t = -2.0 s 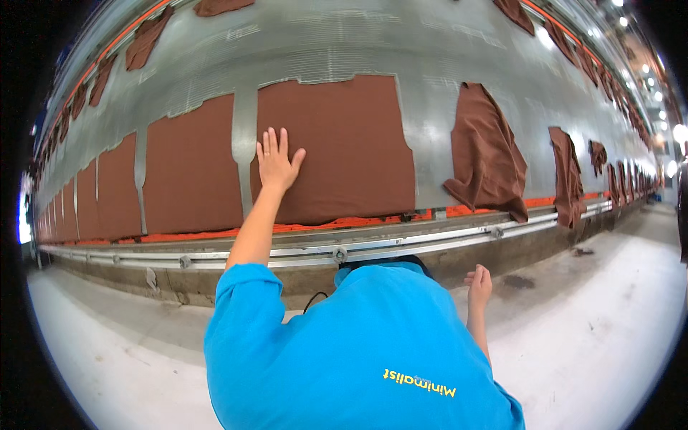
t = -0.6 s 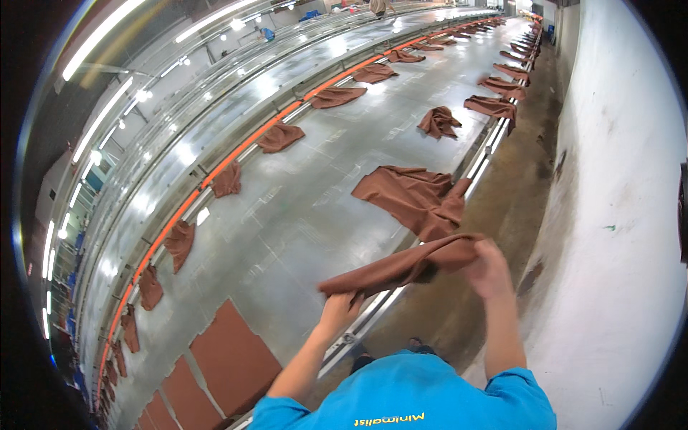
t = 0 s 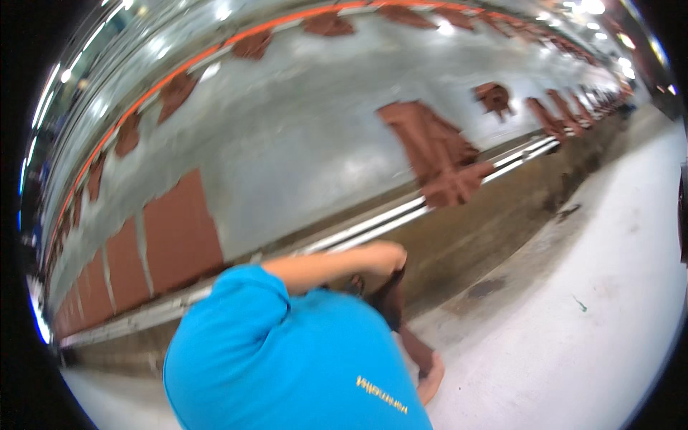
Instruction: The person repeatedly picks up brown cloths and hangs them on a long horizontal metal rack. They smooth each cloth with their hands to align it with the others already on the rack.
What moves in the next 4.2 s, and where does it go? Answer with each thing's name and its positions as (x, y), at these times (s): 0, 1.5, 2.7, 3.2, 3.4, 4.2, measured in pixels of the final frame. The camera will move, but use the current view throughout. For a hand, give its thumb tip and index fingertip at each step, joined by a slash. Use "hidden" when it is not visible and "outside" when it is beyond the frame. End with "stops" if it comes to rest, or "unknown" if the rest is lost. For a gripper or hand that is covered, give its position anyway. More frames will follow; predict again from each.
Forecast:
brown cloth panel: (400, 320) (285, 187) (264, 165) (279, 177) (280, 179) (282, 183)
left hand: (398, 267)/(397, 267) (229, 235)/(228, 238) (199, 171)/(203, 171) (221, 186)/(225, 189) (222, 192)/(225, 194) (224, 196)/(229, 200)
right hand: (439, 353)/(432, 350) (352, 166)/(360, 163) (328, 112)/(327, 116) (329, 133)/(330, 138) (330, 137)/(331, 141) (333, 144)/(333, 148)

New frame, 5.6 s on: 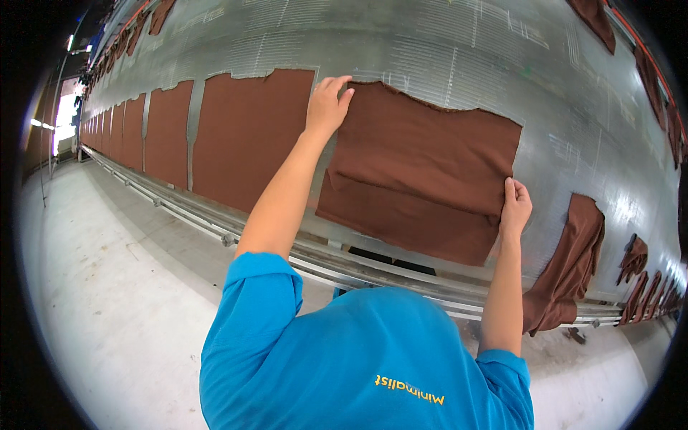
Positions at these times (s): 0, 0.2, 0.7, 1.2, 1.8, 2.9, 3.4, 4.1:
left hand: (351, 88)/(349, 81) (357, 79)/(352, 77) (356, 76)/(350, 76) (392, 109)/(384, 87) (424, 117)/(409, 83) (404, 90)/(388, 63) (428, 134)/(413, 94) (437, 117)/(427, 76)

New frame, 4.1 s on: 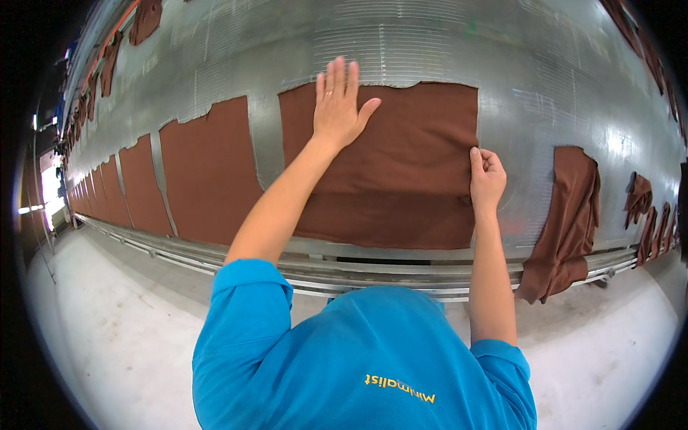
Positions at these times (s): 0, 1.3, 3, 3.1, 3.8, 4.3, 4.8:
brown cloth panel: (382, 167) (369, 164) (375, 134) (376, 132) (375, 164) (371, 157) (374, 148)
left hand: (380, 104)/(357, 64) (495, 119)/(484, 79) (294, 206)/(289, 207) (295, 205)/(291, 206) (265, 252)/(268, 240) (286, 243)/(286, 234) (343, 186)/(325, 155)
right hand: (475, 149)/(474, 154) (472, 154)/(472, 159) (457, 219)/(464, 219) (456, 218)/(464, 218) (481, 279)/(475, 276) (455, 261)/(456, 258) (462, 198)/(469, 200)

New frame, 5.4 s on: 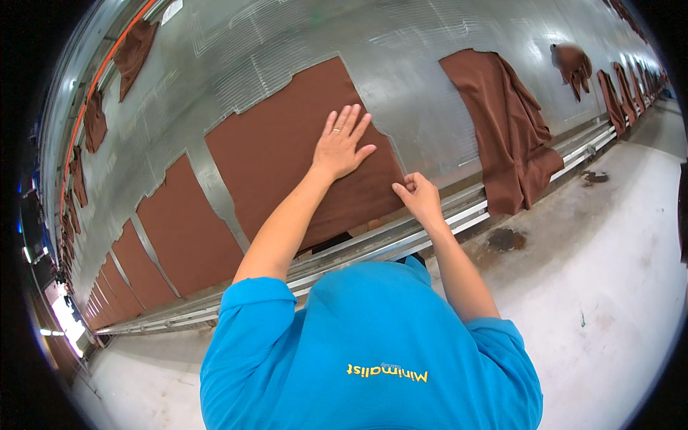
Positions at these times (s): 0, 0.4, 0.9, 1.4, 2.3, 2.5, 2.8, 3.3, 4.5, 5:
brown cloth panel: (505, 127) (505, 127) (505, 127) (505, 127) (505, 127) (505, 127) (505, 127) (505, 127) (502, 134) (519, 141)
left hand: (375, 148)/(368, 115) (403, 213)/(405, 180) (348, 97)/(320, 72) (314, 133)/(285, 112) (250, 209)/(245, 212) (250, 212)/(245, 215) (245, 220)/(239, 220) (297, 227)/(267, 211) (377, 188)/(354, 163) (460, 176)/(449, 166)
right hand: (397, 184)/(406, 179) (412, 190)/(414, 188) (425, 196)/(432, 205) (428, 192)/(435, 198) (310, 214)/(284, 194) (258, 164)/(240, 141) (273, 229)/(250, 206) (315, 222)/(300, 197) (546, 141)/(544, 137) (556, 141)/(550, 146)

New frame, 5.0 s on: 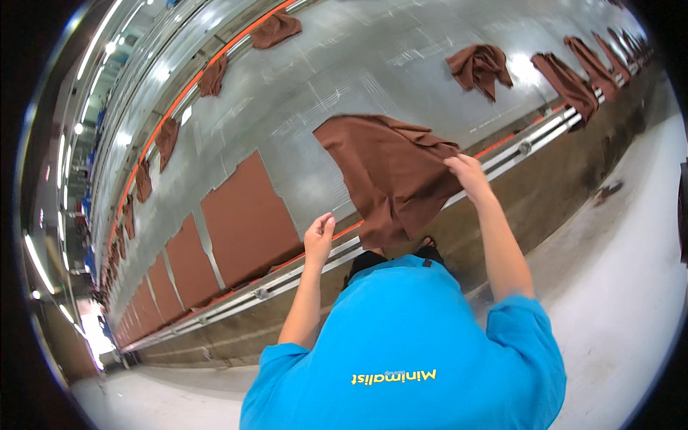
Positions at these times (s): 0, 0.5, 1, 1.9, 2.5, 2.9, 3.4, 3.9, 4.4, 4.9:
brown cloth panel: (389, 174) (629, 235) (473, 250) (459, 147) (347, 134) (355, 165) (362, 162) (355, 161) (350, 153) (352, 155)
left hand: (333, 219)/(333, 214) outside (566, 393)/(589, 409) (342, 170)/(380, 165) (246, 186)/(243, 172) (314, 243)/(314, 243) (305, 176)/(298, 183) (276, 168)/(276, 161) (279, 164)/(277, 158) (286, 171)/(285, 166)
right hand: (448, 158)/(449, 166) (651, 246)/(660, 251) (533, 253)/(532, 244) (576, 127)/(531, 99) (459, 59)/(447, 59) (421, 140)/(421, 146) (403, 121)/(411, 123) (405, 89)/(404, 94) (390, 93)/(390, 97) (397, 98)/(397, 101)

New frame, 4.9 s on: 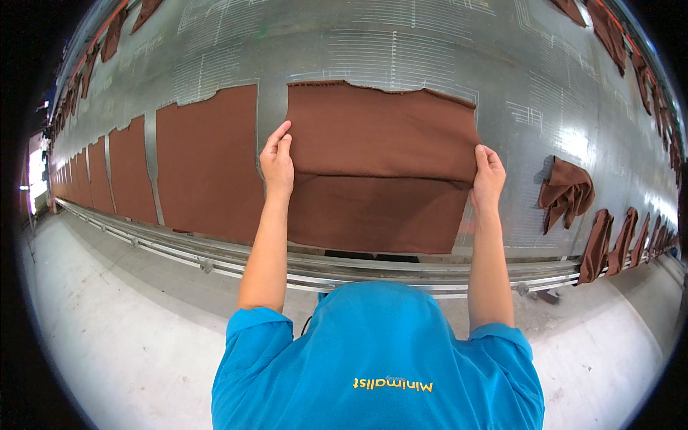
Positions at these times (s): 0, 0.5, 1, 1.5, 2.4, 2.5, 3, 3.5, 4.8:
left hand: (286, 135)/(287, 123) (289, 140)/(289, 129) (293, 140)/(292, 130) (343, 118)/(316, 93) (321, 125)/(318, 91) (323, 106)/(312, 73) (400, 126)/(381, 89) (434, 158)/(429, 119) (476, 147)/(485, 115)
right hand: (480, 147)/(475, 145) (474, 149)/(468, 147) (475, 149)/(470, 147) (472, 149)/(468, 148) (472, 151)/(468, 150) (472, 151)/(468, 150) (470, 151)/(466, 150) (469, 151)/(464, 151) (486, 136)/(491, 129)

